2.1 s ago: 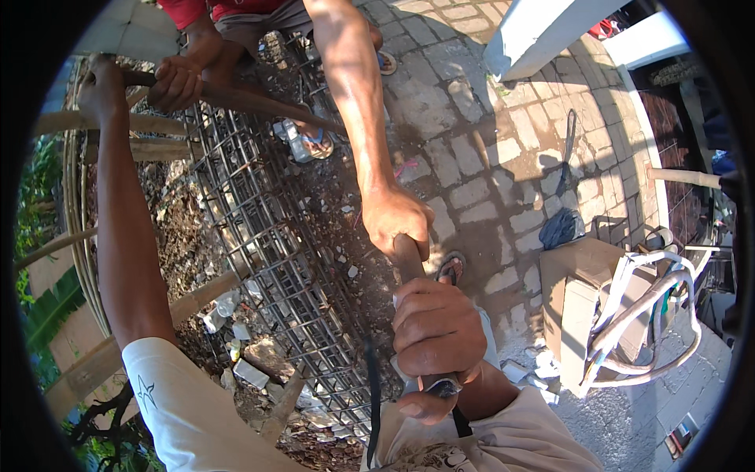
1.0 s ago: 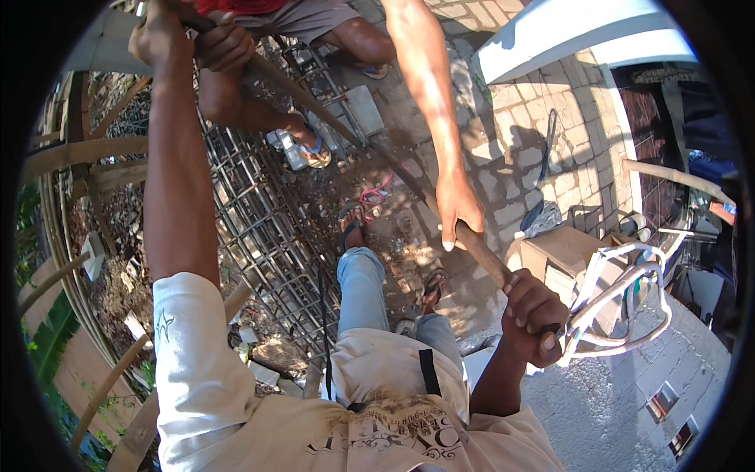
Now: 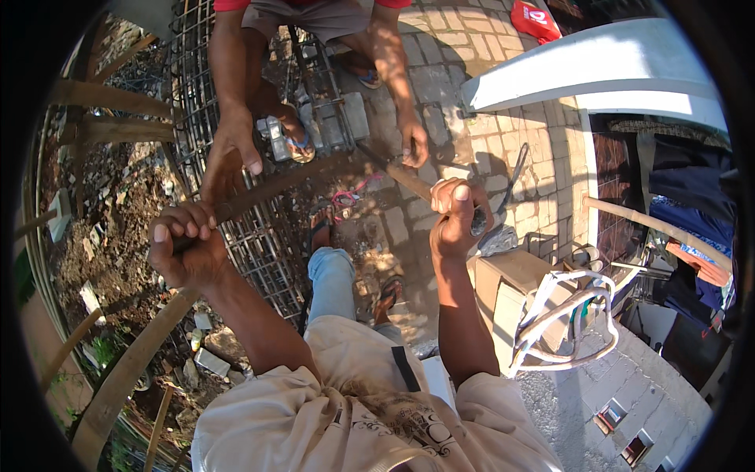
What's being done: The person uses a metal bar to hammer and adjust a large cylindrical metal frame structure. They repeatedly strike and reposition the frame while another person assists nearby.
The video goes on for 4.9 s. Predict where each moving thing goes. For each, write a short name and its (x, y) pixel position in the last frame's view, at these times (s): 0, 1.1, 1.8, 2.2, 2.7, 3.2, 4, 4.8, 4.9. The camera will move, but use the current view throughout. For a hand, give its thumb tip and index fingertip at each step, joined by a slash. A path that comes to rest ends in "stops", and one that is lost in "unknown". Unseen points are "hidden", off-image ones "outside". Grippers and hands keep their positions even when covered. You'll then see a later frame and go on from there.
hollow steel pipe with flared end: (413, 183) (429, 199) (393, 237) (405, 237) (436, 246) (434, 243) (340, 160) (297, 111) (282, 128)
solid iron rebar-bending bar: (262, 194) (176, 414) (177, 275) (269, 241) (268, 224) (264, 191) (285, 255) (270, 195) (287, 190)
right hand: (459, 190)/(448, 206) (414, 201)/(413, 201) (409, 268)/(415, 259) (413, 253)/(420, 249) (458, 245)/(448, 255) (472, 233)/(453, 243) (278, 156)/(289, 160) (231, 150)/(238, 141) (211, 183)/(230, 173)

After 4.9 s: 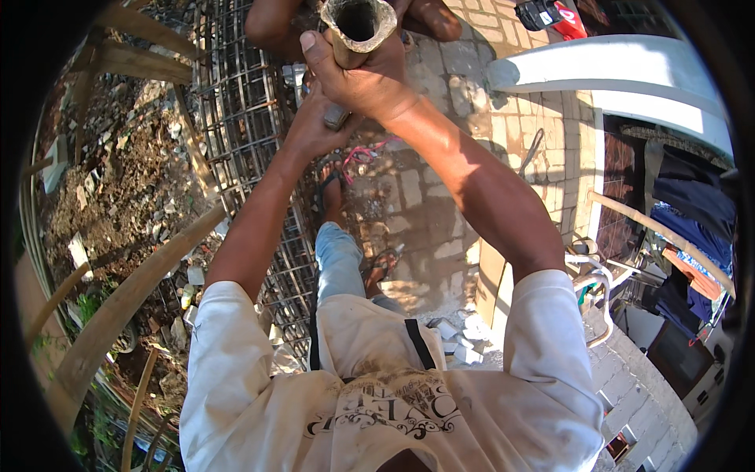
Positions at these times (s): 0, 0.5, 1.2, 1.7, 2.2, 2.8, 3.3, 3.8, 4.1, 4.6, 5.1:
hollow steel pipe with flared end: (352, 45) (285, 69) (291, 39) (322, 117) (301, 127) (295, 131) (299, 161) (352, 187) (383, 215) (405, 247) (397, 253)
solid iron rebar-bending bar: (336, 113) (353, 95) (390, 221) (389, 221) (376, 211) (364, 192) (362, 193) (367, 200) (369, 200) (408, 272) (411, 246)
left hand: (358, 122)/(356, 96) (369, 102)/(373, 83) (362, 76)/(378, 67) (376, 134)/(390, 134) (364, 147)/(376, 142) (354, 155)/(369, 153) (375, 232)/(345, 184) (458, 369)/(451, 316) (482, 340)/(462, 318) (465, 349)/(440, 335) (442, 337)/(422, 323)
right hand: (290, 60)/(312, 58) (360, 137)/(336, 144) (397, 284)/(399, 282) (405, 281)/(407, 280) (393, 278)/(399, 271) (379, 257)/(384, 256) (376, 263)/(381, 266) (386, 274)/(385, 275) (387, 278)/(390, 286) (407, 296)/(411, 302) (421, 304)/(429, 303)

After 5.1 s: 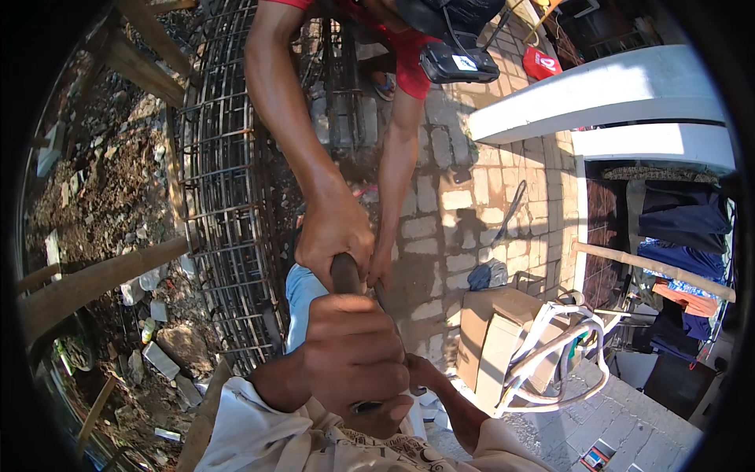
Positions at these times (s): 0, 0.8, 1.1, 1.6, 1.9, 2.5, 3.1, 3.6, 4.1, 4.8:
hollow steel pipe with flared end: (343, 269) (452, 304) (448, 281) (488, 310) (525, 289) (420, 291) (468, 330) (483, 272) (425, 293) (447, 278)
solid iron rebar-bending bar: (383, 301) (433, 306) (483, 258) (470, 269) (516, 264) (531, 252) (523, 261) (518, 216) (468, 112) (492, 120)
left hand: (411, 396)/(381, 378) (462, 410)/(439, 391) (479, 386)/(440, 356) (498, 363)/(467, 348) (546, 296)/(531, 286) (350, 368)/(359, 346) (488, 353)/(458, 339) (533, 318)/(523, 312) (467, 373)/(447, 361) (491, 356)/(469, 348)
right hand: (393, 365)/(403, 364) (490, 377)/(468, 382) (578, 303)/(559, 320) (544, 311)/(530, 325) (580, 283)/(564, 289) (609, 203)/(580, 216) (585, 252)/(567, 265) (601, 209)/(593, 213) (598, 31)/(583, 50) (608, 72)/(592, 78)

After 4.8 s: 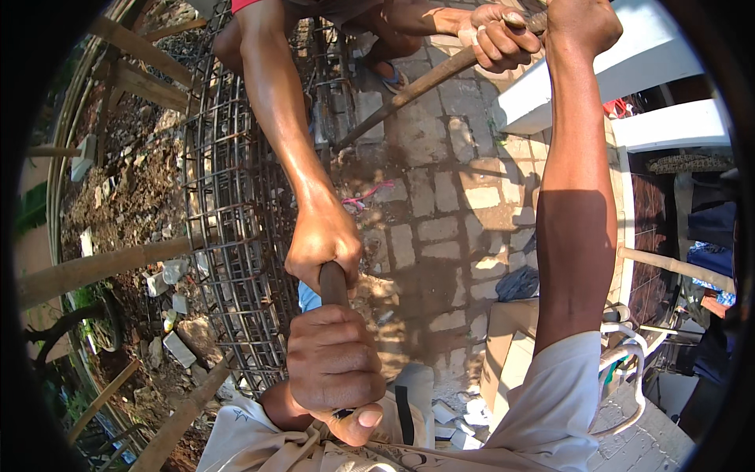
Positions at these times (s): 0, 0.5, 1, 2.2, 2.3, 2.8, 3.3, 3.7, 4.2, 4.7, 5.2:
hollow steel pipe with flared end: (333, 278) (273, 298) (276, 314) (283, 307) (273, 313) (244, 304) (245, 319) (243, 310) (245, 307) (113, 139) (134, 110)
solid iron rebar-bending bar: (442, 72) (388, 54) (173, 222) (413, 46) (410, 36) (397, 33) (403, 20) (397, 24) (414, 30) (369, 82) (485, 115)
left hand: (385, 404)/(367, 384) (297, 418)/(299, 400) (339, 409)/(330, 389) (305, 419)/(301, 408) (284, 416)/(279, 408) (248, 415)/(254, 403) (222, 411)/(237, 399) (234, 403)/(244, 403) (225, 405)/(229, 398) (67, 207)/(95, 216) (71, 159)/(98, 174)

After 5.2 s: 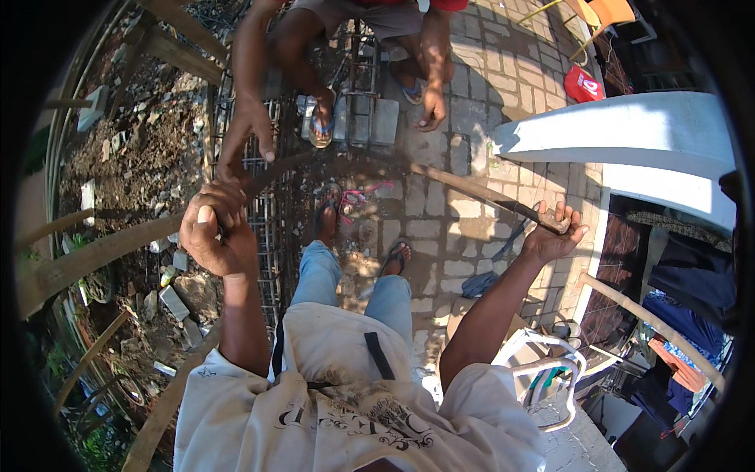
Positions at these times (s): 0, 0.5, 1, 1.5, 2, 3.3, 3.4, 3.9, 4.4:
hollow steel pipe with flared end: (260, 181) (318, 211) (318, 203) (304, 178) (308, 178) (305, 228) (289, 221) (251, 187) (275, 184)
solid iron rebar-bending bar: (478, 191) (492, 193) (469, 217) (449, 192) (447, 200) (473, 281) (457, 276) (396, 268) (404, 276)
left hand: (201, 211)/(224, 220) (276, 215)/(296, 214) (273, 210)/(293, 213) (294, 182)/(310, 192) (291, 184)/(310, 195) (247, 240)/(272, 222) (253, 234)/(275, 220) (253, 168)/(260, 185) (247, 161)/(245, 173)
right hand: (584, 227)/(575, 215) (563, 194)/(552, 199) (490, 174)/(464, 156) (417, 172)/(407, 180) (434, 202)/(442, 202) (479, 306)/(480, 311) (469, 293)/(470, 300) (392, 298)/(396, 304) (402, 305)/(402, 311)

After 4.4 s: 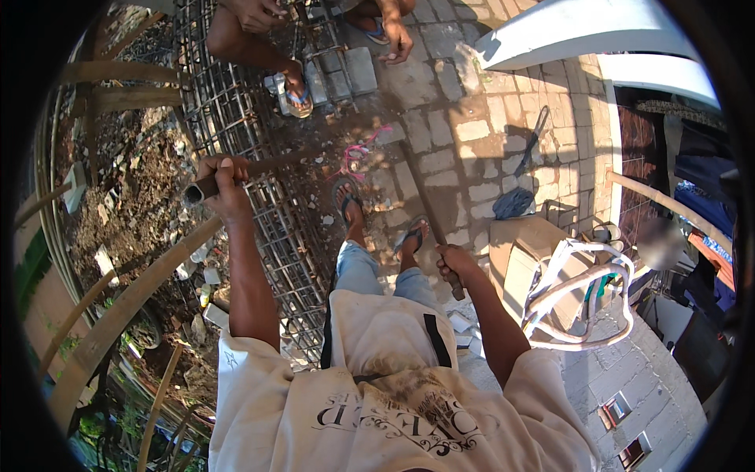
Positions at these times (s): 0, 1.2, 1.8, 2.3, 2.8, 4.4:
hollow steel pipe with flared end: (260, 168) (197, 132) (255, 89) (260, 106) (285, 120) (320, 143)
solid iron rebar-bending bar: (429, 215) (404, 232) (407, 230) (396, 247) (384, 233) (359, 189)
left hand: (222, 157)/(226, 169) (215, 113)/(222, 129) (235, 17)/(237, 35) (289, 90)/(279, 111) (308, 108)/(299, 124) (264, 153)/(262, 159)
right hand: (436, 245)/(437, 251) (403, 271)/(410, 278) (406, 277)/(411, 284) (400, 311)/(405, 317) (396, 299)/(404, 305) (384, 257)/(389, 262)

